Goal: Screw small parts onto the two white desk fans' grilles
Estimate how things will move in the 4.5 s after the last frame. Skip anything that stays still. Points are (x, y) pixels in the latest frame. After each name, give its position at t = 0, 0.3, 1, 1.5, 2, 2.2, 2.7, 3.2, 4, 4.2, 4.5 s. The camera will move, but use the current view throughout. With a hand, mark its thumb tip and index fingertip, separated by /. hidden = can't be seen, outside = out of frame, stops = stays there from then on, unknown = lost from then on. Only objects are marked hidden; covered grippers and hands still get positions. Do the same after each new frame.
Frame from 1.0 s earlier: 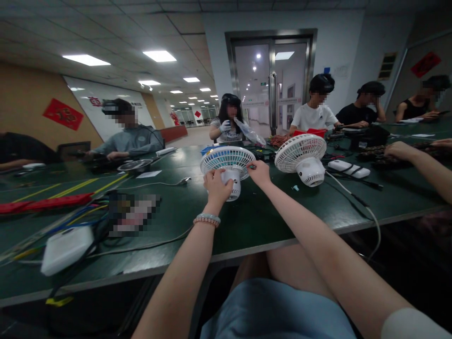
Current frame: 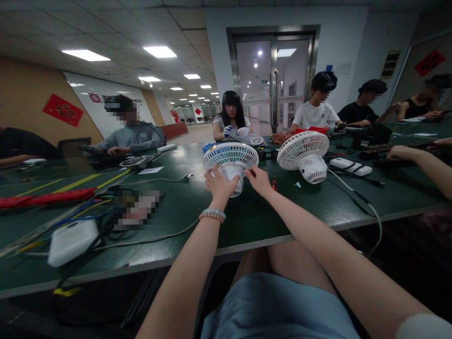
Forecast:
small teal plastic part: (246, 170) (244, 174) (242, 176) stops
left hand: (237, 177)/(218, 166) (236, 176)/(215, 167) (237, 176)/(216, 166) (238, 177)/(217, 167) (238, 177)/(216, 167) (238, 177)/(216, 166) (233, 175)/(227, 166) (242, 181)/(245, 174) stops
right hand: (246, 172)/(246, 174) (245, 175)/(243, 172) (245, 176)/(240, 173) (244, 175)/(242, 176) (242, 175)/(242, 179) (243, 175)/(243, 180) (242, 175)/(244, 181) (242, 176)/(242, 179) (256, 191)/(252, 188) stops

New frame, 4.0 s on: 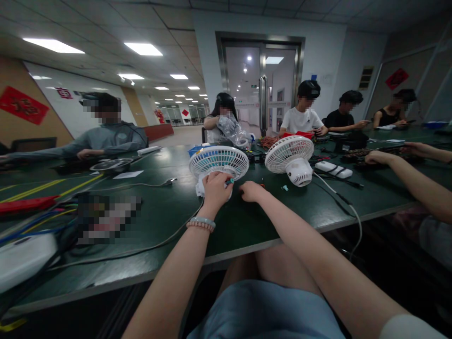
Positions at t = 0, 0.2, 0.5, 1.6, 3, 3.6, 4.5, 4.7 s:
orange and black screwdriver: (262, 185) (262, 185) (262, 185) hidden hidden hidden (264, 173) (270, 170)
right hand: (244, 196)/(240, 194) (245, 197)/(239, 195) (246, 195)/(240, 196) (241, 178)/(238, 178) (234, 182)/(233, 180) (235, 181)/(234, 181) (264, 173)/(265, 172) (271, 165)/(273, 162)

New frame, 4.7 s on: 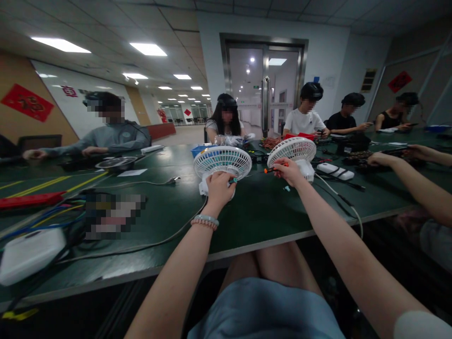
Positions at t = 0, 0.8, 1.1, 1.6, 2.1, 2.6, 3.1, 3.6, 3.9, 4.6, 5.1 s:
right hand: (274, 165)/(275, 162) (266, 172)/(266, 168) (269, 170)/(267, 166) (268, 167)/(268, 170) (272, 164)/(273, 169) (276, 166)/(272, 165) (275, 160)/(269, 165) (275, 162)/(269, 163) (275, 161)/(269, 163) (274, 160)/(272, 166) (276, 162)/(269, 163)

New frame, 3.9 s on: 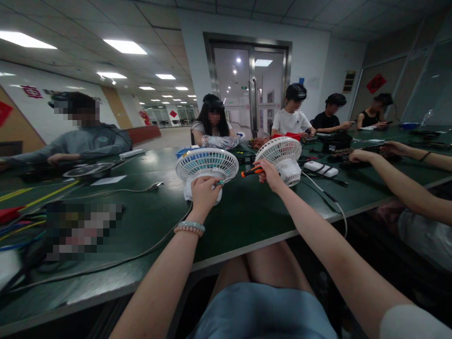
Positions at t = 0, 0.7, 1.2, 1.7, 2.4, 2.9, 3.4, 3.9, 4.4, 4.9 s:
right hand: (261, 163)/(256, 165) (260, 163)/(259, 168) (263, 164)/(255, 166) (261, 162)/(256, 165) (255, 169)/(256, 167) (255, 170)/(256, 167) (260, 167)/(257, 169) stops

